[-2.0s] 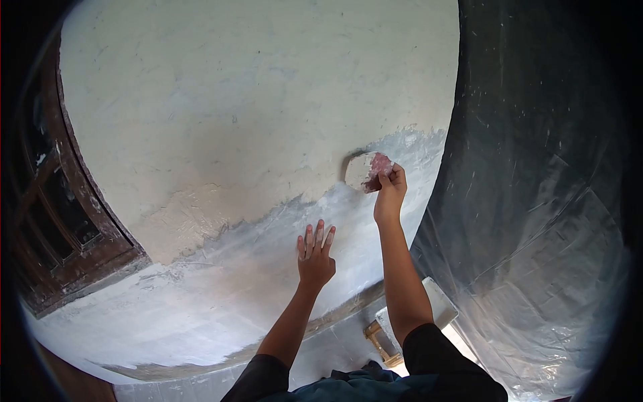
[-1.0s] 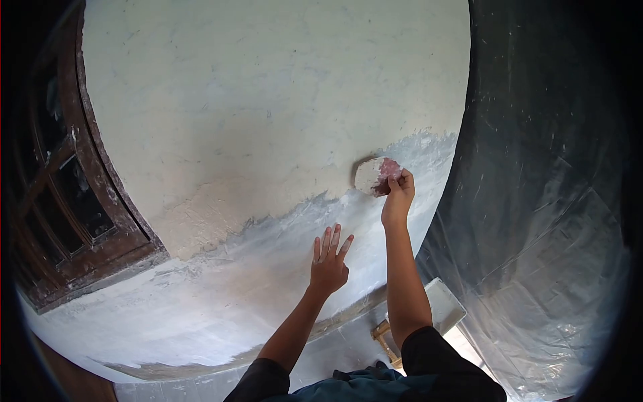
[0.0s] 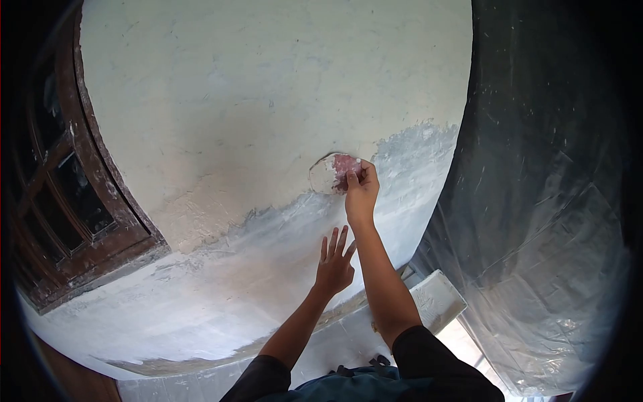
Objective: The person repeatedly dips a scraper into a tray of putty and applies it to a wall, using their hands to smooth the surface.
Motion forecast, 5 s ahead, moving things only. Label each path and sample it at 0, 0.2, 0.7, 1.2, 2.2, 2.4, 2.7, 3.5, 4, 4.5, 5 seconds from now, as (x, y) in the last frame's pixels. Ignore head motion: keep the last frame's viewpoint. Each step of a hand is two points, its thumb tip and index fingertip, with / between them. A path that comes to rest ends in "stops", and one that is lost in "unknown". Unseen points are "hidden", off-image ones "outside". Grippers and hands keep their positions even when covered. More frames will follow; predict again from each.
putty-coated red scraper: (335, 174) (374, 178) (437, 229) (452, 279) (439, 293) (439, 293) (440, 297) (435, 304) (420, 296) (405, 228) (381, 206)
left hand: (345, 264)/(357, 239) (351, 263)/(361, 238) (403, 273)/(410, 256) (417, 305)/(420, 292) (417, 327)/(418, 317) (415, 329)/(415, 320) (412, 333)/(412, 323) (406, 338)/(406, 329) (398, 326)/(394, 313) (377, 270)/(372, 250) (344, 253)/(339, 230)
right hand: (350, 172)/(351, 163) (388, 178)/(391, 171) (447, 230)/(448, 226) (459, 278)/(460, 277) (442, 294)/(441, 289) (442, 294)/(441, 289) (445, 297)/(444, 291) (441, 302)/(438, 298) (428, 293)/(425, 291) (415, 229)/(409, 225) (393, 210)/(384, 202)

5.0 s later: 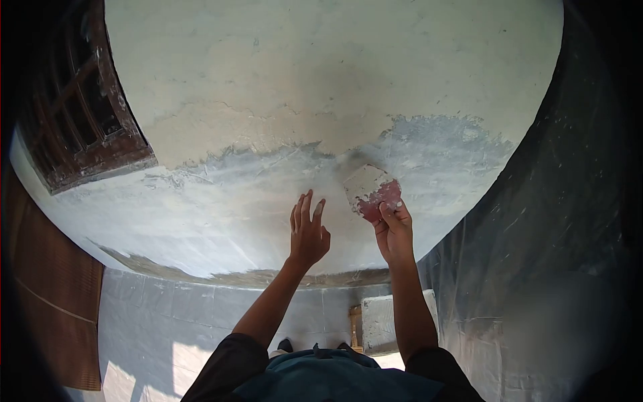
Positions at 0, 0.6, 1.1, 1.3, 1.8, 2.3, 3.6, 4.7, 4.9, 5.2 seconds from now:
putty-coated red scraper: (373, 193) (329, 182) (311, 175) (306, 170) (297, 164) (296, 166) (328, 140) (353, 143) (334, 138) (333, 143)
left hand: (320, 227)/(322, 200) (271, 208)/(273, 181) (264, 203)/(271, 184) (269, 205)/(272, 182) (267, 214)/(263, 190) (268, 213)/(263, 192) (304, 204)/(280, 178) stops
right hand: (384, 204)/(379, 191) (329, 205)/(334, 190) (309, 202)/(309, 181) (300, 196)/(301, 176) (282, 179)/(287, 164) (283, 182)/(287, 166) (354, 137)/(351, 120) (368, 145)/(368, 134) (354, 141)/(354, 128) (355, 146)/(354, 131)

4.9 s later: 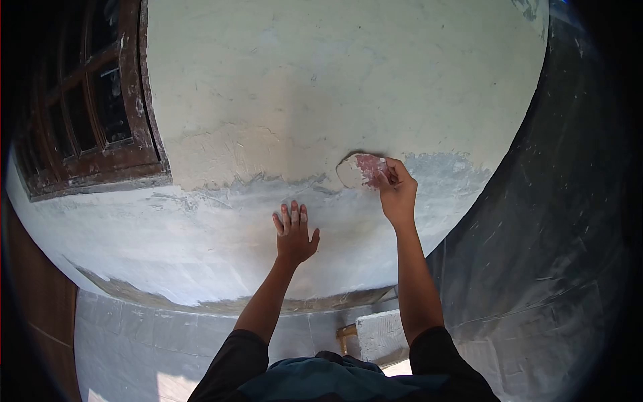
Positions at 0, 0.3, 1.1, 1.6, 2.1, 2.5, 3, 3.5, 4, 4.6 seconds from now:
putty-coated red scraper: (362, 171) (358, 175) (380, 192) (366, 193) (371, 198) (378, 205) (365, 184) (391, 192) (381, 187) (396, 193)
right hand: (379, 174)/(380, 164) (377, 178)/(377, 166) (386, 195)/(391, 190) (379, 200)/(384, 192) (380, 205)/(385, 199) (385, 208)/(390, 201) (381, 192)/(386, 184) (402, 197)/(406, 190) (394, 194)/(398, 188) (406, 200)/(411, 195)

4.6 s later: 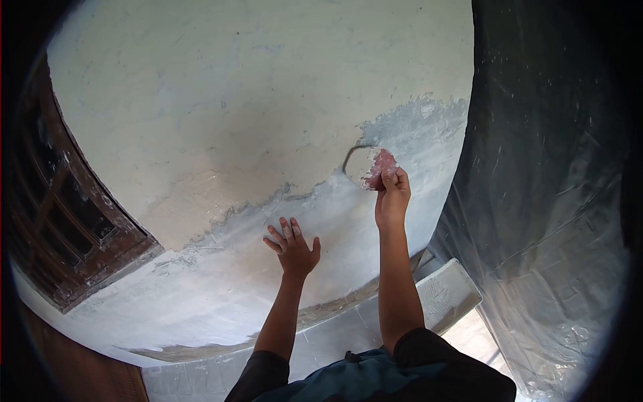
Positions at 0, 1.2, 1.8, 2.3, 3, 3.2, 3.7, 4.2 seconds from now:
putty-coated red scraper: (370, 168) (340, 182) (352, 175) (406, 210) (464, 276) (459, 283) (454, 286) (454, 287)
left hand: (316, 239)/(288, 220) (315, 240)/(289, 219) (315, 242)/(289, 220) (377, 260)/(376, 235) (418, 299)/(421, 290) (417, 308)/(420, 299) (410, 315)/(412, 309) (410, 316)/(411, 311)
right hand: (383, 171)/(386, 163) (354, 187)/(358, 180) (367, 178)/(373, 173) (417, 214)/(421, 209) (471, 277)/(472, 275) (465, 283)/(466, 279) (459, 287)/(460, 283) (460, 287)/(461, 283)

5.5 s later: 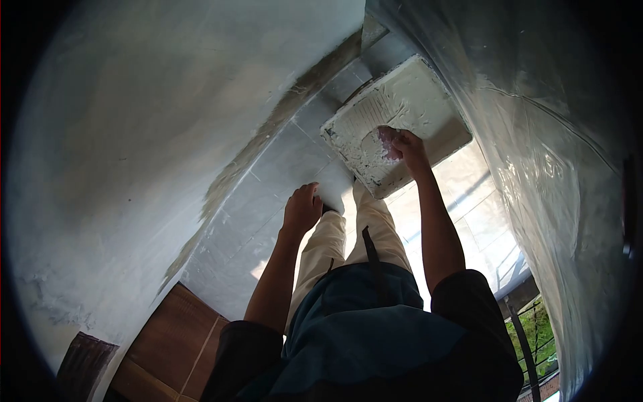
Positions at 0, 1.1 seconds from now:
left hand: (317, 197)/(315, 184) (97, 262)/(57, 263)

